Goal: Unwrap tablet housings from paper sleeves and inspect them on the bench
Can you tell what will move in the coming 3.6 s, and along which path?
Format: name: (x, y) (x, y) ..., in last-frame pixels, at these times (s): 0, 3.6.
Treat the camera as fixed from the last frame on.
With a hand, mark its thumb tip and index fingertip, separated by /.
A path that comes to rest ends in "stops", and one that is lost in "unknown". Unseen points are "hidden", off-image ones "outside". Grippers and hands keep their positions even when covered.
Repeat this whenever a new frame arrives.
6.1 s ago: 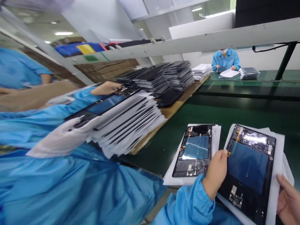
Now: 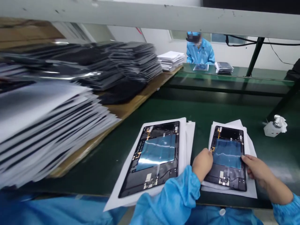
black tablet housing: (227, 157) (151, 157)
white paper sleeve: (246, 147) (178, 156)
left hand: (210, 152)/(210, 156) (129, 153)/(125, 153)
right hand: (241, 156)/(240, 158) (246, 164)/(247, 162)

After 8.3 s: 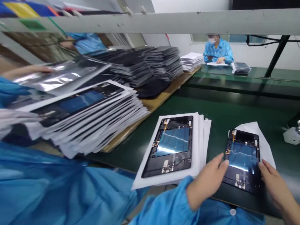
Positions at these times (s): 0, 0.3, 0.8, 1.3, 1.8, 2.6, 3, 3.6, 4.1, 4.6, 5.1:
black tablet housing: (243, 159) (241, 159) (220, 134) (241, 144) (243, 144) (247, 145) (238, 136) (230, 149) (231, 150) (235, 156) (230, 156)
white paper sleeve: (262, 145) (262, 145) (254, 151) (265, 147) (265, 146) (266, 142) (262, 141) (252, 141) (256, 150) (263, 162) (261, 173)
left hand: (226, 161)/(225, 154) (232, 153)/(231, 158) (206, 137)/(209, 140) (228, 148)/(231, 148) (231, 148)/(239, 149) (234, 150)/(244, 151) (229, 141)/(233, 140) (222, 153)/(224, 152) (222, 153)/(222, 150) (225, 155)/(224, 154) (221, 158)/(220, 156)
right hand: (261, 161)/(260, 159) (260, 161)/(263, 160) (273, 162)/(279, 157) (266, 179)/(273, 164) (269, 164)/(265, 164) (270, 167)/(271, 160) (265, 167)/(267, 160) (263, 157)/(259, 157) (259, 151)/(254, 152) (280, 155)/(270, 157) (283, 146)/(280, 144)

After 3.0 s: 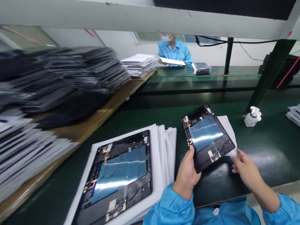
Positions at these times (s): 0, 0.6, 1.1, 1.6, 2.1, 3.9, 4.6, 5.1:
black tablet housing: (206, 136) (200, 153) (200, 154) (204, 159) (199, 161) hidden (227, 158) (201, 158)
white paper sleeve: (228, 134) (221, 137) (225, 144) (232, 152) (232, 163) (242, 170) (211, 156) (196, 150)
left hand: (195, 145)/(201, 142) (190, 161)/(194, 159) (190, 161)/(191, 157) (192, 162)/(194, 160) (189, 167)/(190, 164) unknown
right hand: (233, 156)/(235, 149) (231, 148)/(229, 148) (227, 144)/(224, 146) (243, 141)/(237, 145) (244, 132)/(243, 131) (237, 142)/(238, 137) (242, 164)/(241, 159) unknown

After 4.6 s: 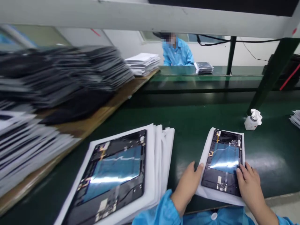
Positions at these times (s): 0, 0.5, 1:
black tablet housing: (224, 161) (192, 166) (124, 177)
white paper sleeve: (206, 159) (189, 155) (157, 146)

